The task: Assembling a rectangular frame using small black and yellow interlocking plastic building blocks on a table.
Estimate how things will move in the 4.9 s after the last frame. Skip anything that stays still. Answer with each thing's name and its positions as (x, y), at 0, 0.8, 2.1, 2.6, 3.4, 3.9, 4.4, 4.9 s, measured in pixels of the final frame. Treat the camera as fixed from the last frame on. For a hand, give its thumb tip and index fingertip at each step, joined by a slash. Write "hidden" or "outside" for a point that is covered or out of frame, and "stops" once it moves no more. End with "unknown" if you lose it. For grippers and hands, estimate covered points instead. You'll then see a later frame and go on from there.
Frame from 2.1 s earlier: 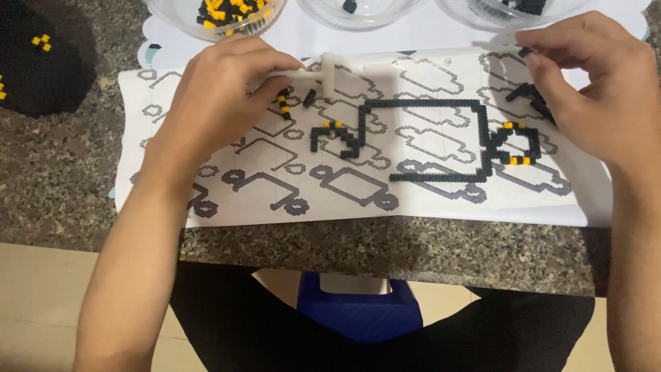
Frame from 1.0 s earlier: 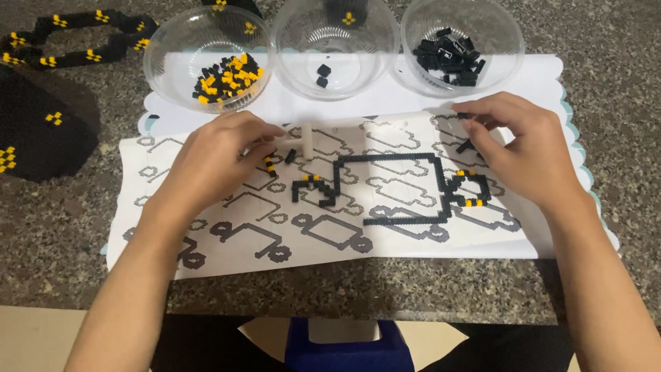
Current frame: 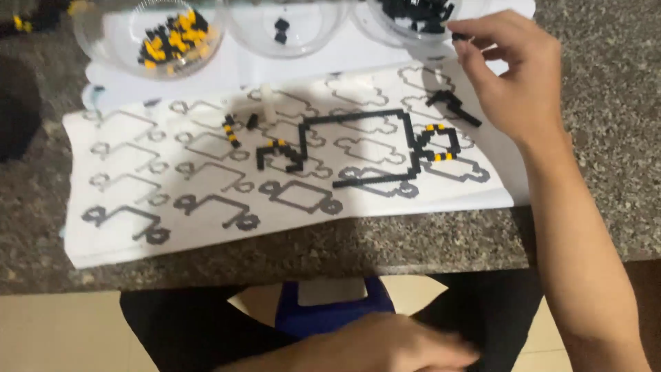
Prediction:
black and yellow rectangular block frame: (359, 148) (359, 148) (359, 148) (359, 148) (361, 144) (370, 94) (372, 93) (372, 124)
small black block: (460, 37) (329, 83) (283, 64) (259, 56) hidden hidden hidden (273, 60)
left hand: (458, 336)/(478, 337) (322, 99)/(320, 66) (286, 70)/(294, 56) (266, 61)/(270, 46) (251, 46)/(251, 35) (244, 48)/(243, 28) (265, 61)/(267, 42) (264, 62)/(279, 49)
right hand: (464, 44)/(448, 32) (332, 85)/outside unknown

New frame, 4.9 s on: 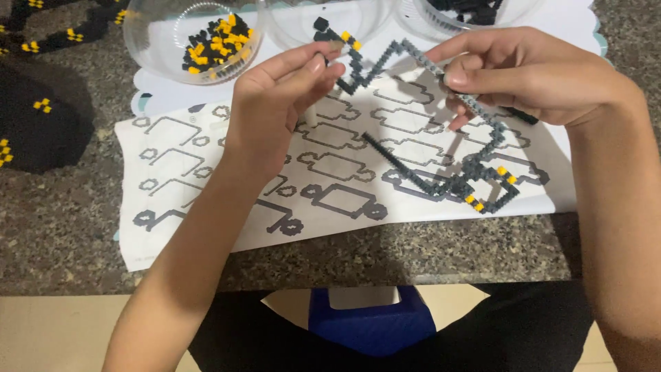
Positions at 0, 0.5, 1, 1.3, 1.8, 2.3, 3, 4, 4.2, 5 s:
black and yellow rectangular block frame: (421, 124) (462, 151) (456, 155) (448, 160) (428, 177) (426, 179) (422, 183) (426, 188) (408, 179) (428, 129)
small black block: (326, 61) (371, 84) (367, 84) (364, 78) (364, 80) (364, 82) (365, 85) hidden hidden hidden
left hand: (320, 63)/(331, 49) (370, 91)/(381, 77) (368, 93)/(380, 80) (359, 87)/(361, 64) (355, 87)/(357, 67) (356, 90)/(358, 66) (357, 90)/(361, 72) (365, 95)/(374, 80) (344, 88)/(357, 64) (299, 110)/(301, 101)
right hand: (449, 82)/(421, 67) (427, 79)/(399, 71) (409, 83)/(394, 72) (406, 82)/(393, 69) (402, 84)/(407, 84) (400, 90)/(408, 87) (400, 94)/(407, 91) (393, 107)/(378, 97) (420, 114)/(394, 147) (418, 94)/(416, 92)

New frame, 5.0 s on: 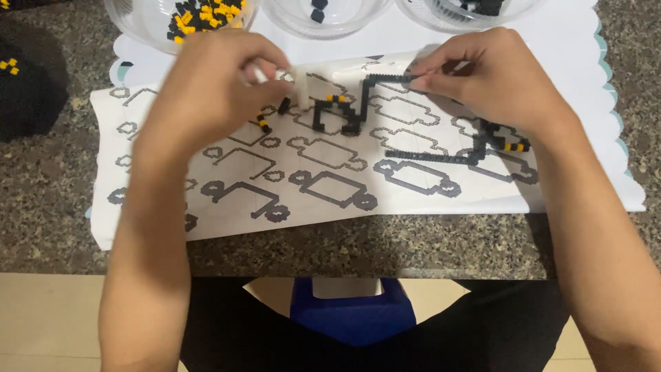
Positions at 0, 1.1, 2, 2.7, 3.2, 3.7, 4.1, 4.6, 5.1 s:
small white plastic hammer: (296, 87) (311, 98) (315, 105) (309, 93) (311, 106) (298, 66) (307, 72) (308, 74) (313, 78)
left hand: (289, 88)/(292, 80) (293, 104)/(305, 106) (294, 94)/(309, 95) (283, 100)/(284, 116) (294, 103)/(304, 101) (284, 64)/(286, 57) (288, 74)/(291, 57) (283, 78)/(293, 58) (292, 78)/(297, 62)
right hand: (415, 80)/(413, 78) (412, 88)/(414, 83) (476, 80)/(472, 69) (472, 89)/(462, 75) (471, 86)/(464, 75) (474, 87)/(469, 78) (474, 88)/(469, 75) (482, 75)/(477, 76) (486, 70)/(480, 67)

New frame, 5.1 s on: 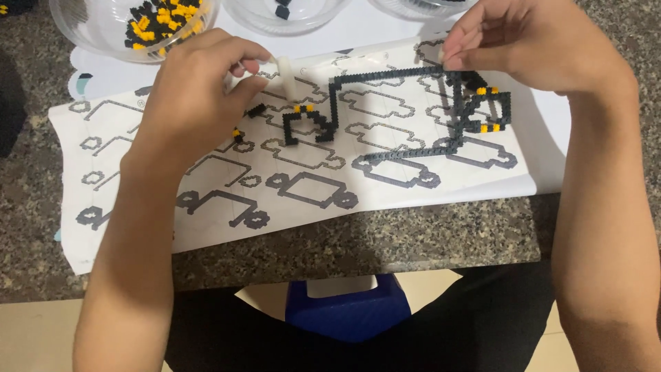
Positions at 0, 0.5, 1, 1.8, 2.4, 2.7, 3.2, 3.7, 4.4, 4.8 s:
black and yellow rectangular block frame: (397, 114) (394, 108) (395, 104) (382, 87) (386, 84) (385, 85) (386, 84) (383, 87) (387, 86) (392, 83)
left hand: (261, 80)/(264, 62) (300, 98)/(306, 94) (302, 110)/(313, 97) (284, 79)/(290, 61) (284, 87)/(289, 63) (280, 89)/(285, 70) (285, 94)/(286, 73) (280, 93)/(284, 74) (268, 82)/(274, 67) (240, 58)/(243, 46)
right hand: (457, 58)/(451, 56) (458, 47)/(458, 41) (459, 45)/(460, 30) (455, 47)/(442, 33) (457, 46)/(448, 31) (457, 46)/(448, 29) (456, 47)/(448, 29) (456, 50)/(446, 31) (449, 48)/(445, 32) (455, 48)/(447, 32)

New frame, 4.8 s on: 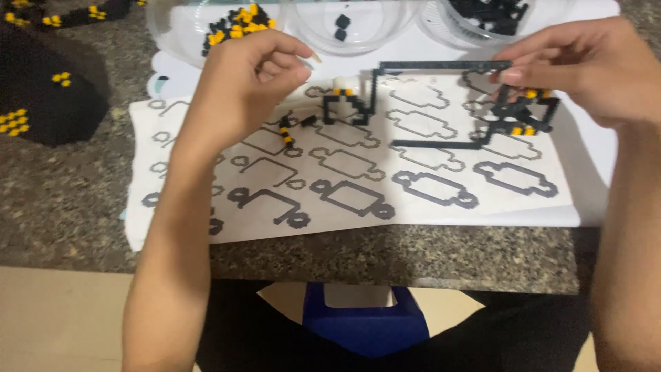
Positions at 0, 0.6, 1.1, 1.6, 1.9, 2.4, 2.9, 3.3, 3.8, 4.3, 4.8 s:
black and yellow rectangular block frame: (438, 104) (427, 131) (413, 141) (424, 140) (443, 103) (444, 70) (440, 42) (433, 46) (444, 41) (452, 42) (439, 40)
left hand: (308, 72)/(310, 62) (307, 100)/(311, 92) (297, 93)/(299, 85) (290, 111)/(297, 99) (329, 75)/(329, 95) (331, 69)/(335, 52) (312, 48)/(318, 33) (308, 44)/(314, 32) (309, 40)/(328, 24) (313, 45)/(332, 19) (314, 43)/(325, 15)
right hand: (504, 76)/(497, 61) (493, 102)/(478, 89) (466, 116)/(466, 113) (487, 107)/(482, 101) (522, 68)/(522, 50) (560, 23)/(560, 27) (570, 16)/outside (557, 21)/(531, 19) (575, 4)/(545, 5) (584, 8)/(557, 4) (587, 6)/(545, 7)

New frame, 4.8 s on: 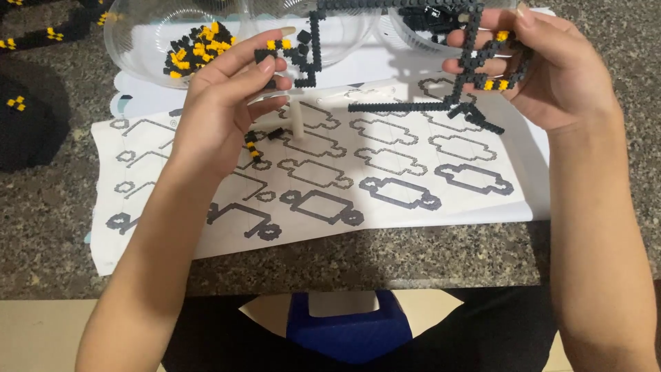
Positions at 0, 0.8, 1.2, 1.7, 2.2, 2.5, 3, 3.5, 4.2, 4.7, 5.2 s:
black and yellow rectangular block frame: (390, 56) (396, 56) (400, 57) (395, 63) (424, 36) (416, 45) (419, 39) (416, 47) (398, 52) stops
short black and yellow striped block strip: (252, 148) (252, 148) (252, 148) (252, 148) (252, 148) (252, 148) (252, 148) (252, 148) (254, 86) (247, 65) (266, 85)
left hand: (271, 63)/(281, 35) (259, 54)/(284, 35) (266, 59)/(282, 37) (265, 51)/(271, 47) (247, 47)/(251, 29) (259, 81)/(269, 60) (372, 370)/(398, 363) (249, 172)/(271, 163) (257, 92)/(254, 72) (247, 68)/(243, 44) (255, 77)/(255, 57)
right hand: (518, 22)/(484, 23) (514, 26)/(485, 26) (507, 28)/(488, 30) (499, 40)/(481, 39) (532, 18)/(508, 12) (527, 15)/(502, 15) (527, 16)/(507, 12) (524, 25)/(504, 28) (505, 26)/(481, 24) (496, 28)/(476, 27) (495, 30)/(474, 25)

